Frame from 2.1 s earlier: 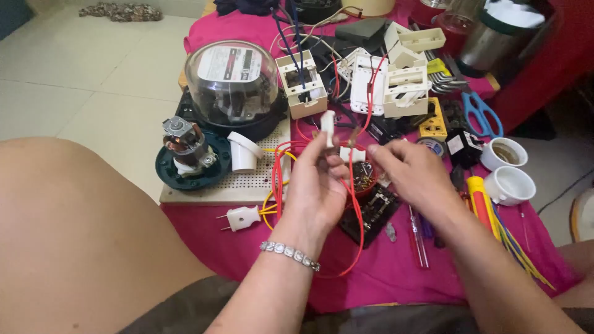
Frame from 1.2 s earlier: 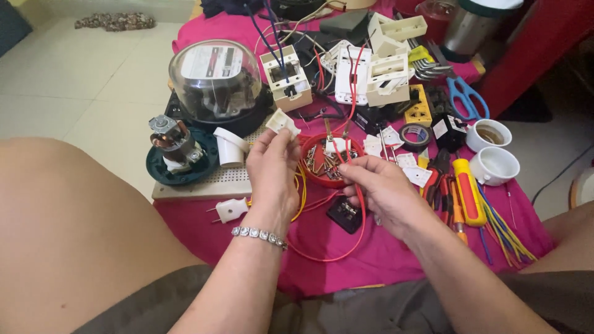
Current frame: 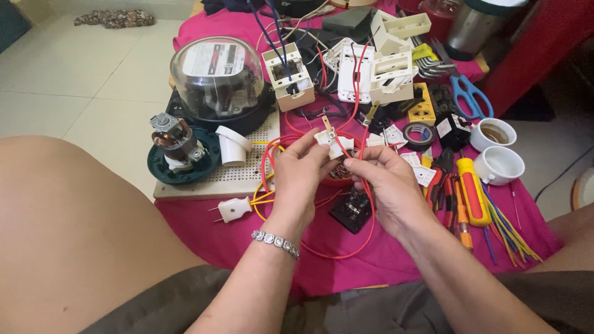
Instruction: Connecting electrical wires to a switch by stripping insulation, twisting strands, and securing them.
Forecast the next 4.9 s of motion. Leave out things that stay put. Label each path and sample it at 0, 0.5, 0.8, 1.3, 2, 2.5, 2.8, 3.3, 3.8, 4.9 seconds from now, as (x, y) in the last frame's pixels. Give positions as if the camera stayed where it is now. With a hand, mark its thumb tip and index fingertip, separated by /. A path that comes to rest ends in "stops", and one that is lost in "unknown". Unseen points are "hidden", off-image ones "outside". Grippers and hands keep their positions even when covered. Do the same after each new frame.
white plug housing half: (329, 143) (331, 145) (330, 145) (329, 148) (326, 150) (335, 141) (341, 140) (346, 139) (349, 141) (339, 151)
red twin wire with brass prongs: (372, 204) (373, 206) (372, 207) (372, 237) (368, 210) (367, 202) (369, 202) (369, 204) (371, 205) (365, 207)
left hand: (326, 147)/(314, 130) (330, 149)/(320, 130) (330, 150)/(320, 132) (334, 151)/(324, 134) (326, 142)/(317, 138) (329, 135)/(324, 132) (333, 137)/(331, 127) (342, 139)/(341, 123) (347, 144)/(344, 127) (332, 145)/(329, 146)
right hand: (343, 162)/(354, 156) (342, 165)/(352, 160) (340, 167)/(349, 163) (342, 176)/(347, 170) (338, 164)/(343, 166) (344, 155)/(353, 156) (346, 155)/(350, 147) (343, 155)/(345, 151) (347, 156)/(350, 151) (349, 160)/(342, 165)

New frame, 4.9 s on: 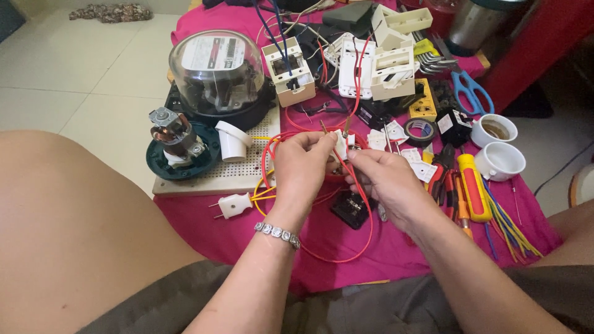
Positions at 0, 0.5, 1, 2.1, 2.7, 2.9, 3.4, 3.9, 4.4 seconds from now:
white plug housing half: (340, 146) (340, 143) (337, 139) (337, 143) (336, 144) (336, 145) (329, 138) (338, 146) (337, 148)

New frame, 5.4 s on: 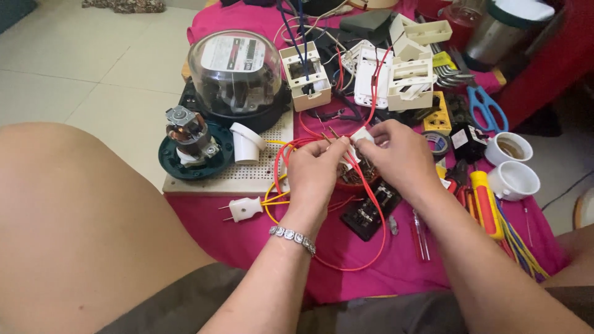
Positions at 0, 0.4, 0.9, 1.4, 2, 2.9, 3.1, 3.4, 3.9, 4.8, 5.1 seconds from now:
white plug housing half: (349, 158) (365, 162) (357, 161) (350, 156) (350, 150) (298, 119) (290, 115) (304, 112) (271, 102) (268, 104) (262, 98)
white plug cover half: (362, 136) (382, 144) (382, 156) hidden hidden hidden hidden (409, 179) hidden hidden (351, 251)
red twin wire with brass prongs: (377, 204) (385, 212) (381, 212) (378, 211) (375, 201) (353, 152) (363, 131) (379, 125) (378, 195) (389, 166) (330, 193)
left hand: (347, 144)/(340, 147) (365, 147)/(356, 147) (355, 147)/(349, 149) (350, 143)/(342, 143) (349, 138)/(340, 138) (292, 103)/(285, 107) (279, 100)/(277, 104) (293, 99)/(293, 103) (252, 88)/(258, 96) (251, 93)/(260, 96) (246, 87)/(254, 89)
right hand: (360, 146)/(372, 139) (381, 152)/(387, 145) (388, 152)/(383, 150) (360, 165)/(368, 171) (367, 165)/(364, 178) (382, 198)/(371, 195) (398, 168)/(408, 166) (402, 140)/(397, 142) (377, 188)/(371, 208) (399, 185)/(395, 182) (339, 236)/(331, 252)

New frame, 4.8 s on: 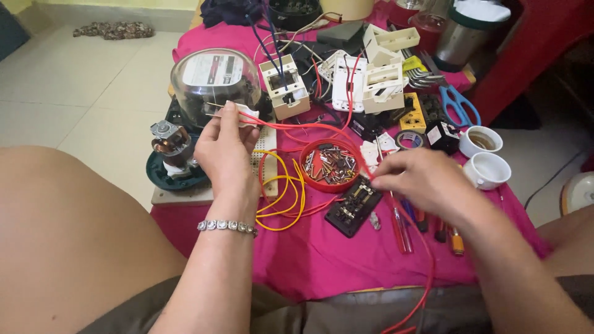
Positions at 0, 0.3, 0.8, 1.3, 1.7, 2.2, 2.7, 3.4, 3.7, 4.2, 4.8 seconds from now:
white plug housing half: (245, 115) (239, 110) (253, 114) (262, 118) (292, 133) (305, 139) (263, 123) (293, 132) (312, 147) (310, 146) (323, 155)
white plug cover half: hidden (333, 252) hidden hidden hidden hidden hidden hidden (368, 187) hidden hidden
red twin wire with brass prongs: (366, 167) (310, 197) (370, 133) (370, 144) (387, 114) (376, 184) (350, 204) (348, 210) (340, 217) (332, 219) (324, 223)
left hand: (227, 105)/(237, 108) (221, 100)/(231, 102) (236, 102)/(245, 109) (246, 107)/(252, 108) (280, 124)/(285, 129) (297, 127)/(301, 130) (261, 109)/(252, 108) (287, 117)/(285, 124) (310, 132)/(307, 138) (311, 131)/(307, 133) (322, 140)/(315, 139)
right hand: (379, 185)/(376, 183) (321, 238)/(316, 255) (423, 141)/(414, 145) (421, 162)/(414, 161) (468, 121)/(467, 109) (414, 229)/(407, 225) (357, 171)/(348, 164) (338, 181)/(338, 170) (346, 154)/(342, 161) (317, 168)/(311, 169) (325, 176)/(320, 180)

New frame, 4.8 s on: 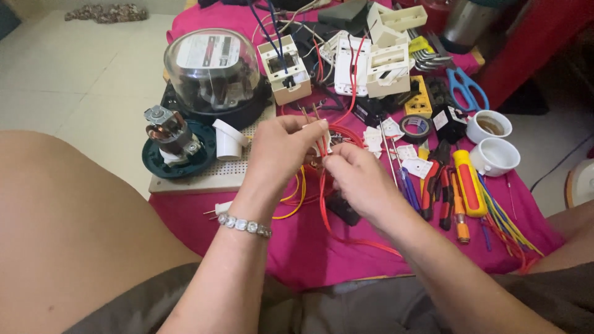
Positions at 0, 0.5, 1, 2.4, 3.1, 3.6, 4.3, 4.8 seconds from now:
white plug housing half: (323, 143) (324, 141) (328, 143) (324, 144) (329, 145) (330, 136) (326, 127) (334, 132)
white plug cover half: hidden (345, 184) (351, 178) (352, 186) (355, 191) (357, 171) (359, 143) (348, 143)
red twin wire with brass prongs: (324, 212) (325, 210) (326, 209) (321, 213) (324, 216) (325, 216) (321, 209) (321, 226)
left hand: (322, 127)/(315, 126) (326, 129)/(320, 131) (331, 126)/(326, 128) (328, 131)/(323, 133) (330, 136)/(326, 136) (340, 142)/(335, 139) (334, 135)/(328, 133) (338, 143)/(337, 135)
right hand: (325, 164)/(320, 169) (323, 151)/(323, 165) (326, 143)/(330, 160) (328, 152)/(323, 162) (323, 154)/(326, 168) (332, 152)/(335, 167) (355, 135)/(361, 112) (349, 132)/(357, 121)

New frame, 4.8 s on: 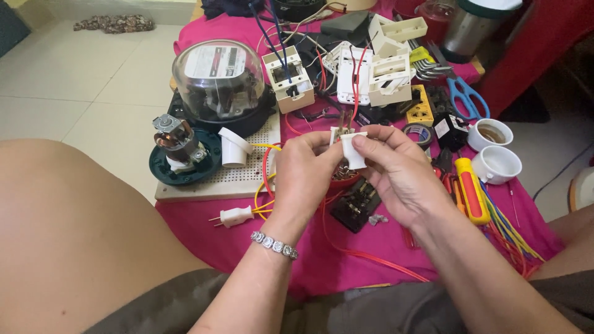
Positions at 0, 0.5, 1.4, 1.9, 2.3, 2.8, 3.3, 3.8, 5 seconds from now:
white plug housing half: (340, 138) (339, 139) (349, 137) (349, 140) (351, 138) (354, 137) (359, 131) (360, 130) (352, 133)
white plug cover half: (354, 149) (350, 147) (358, 143) (356, 140) (358, 136) (361, 137) (365, 131) (367, 129) (358, 135)
red twin wire with brass prongs: (327, 232) (327, 232) (331, 234) (333, 239) (358, 247) (358, 242) (358, 241) (339, 232) (334, 238)
left hand: (344, 149)/(342, 141) (343, 151)/(345, 139) (347, 151)/(361, 135) (357, 155)/(358, 141) (352, 150)/(356, 132) (353, 151)/(359, 132) (362, 151)/(362, 128) (361, 152)/(356, 134) (351, 151)/(351, 138)
right hand: (355, 139)/(363, 128) (354, 136)/(360, 129) (362, 131)/(362, 125) (359, 132)/(361, 128) (360, 135)/(365, 126) (356, 140)/(360, 123) (365, 132)/(369, 122) (379, 125)/(373, 125) (362, 140)/(364, 124)

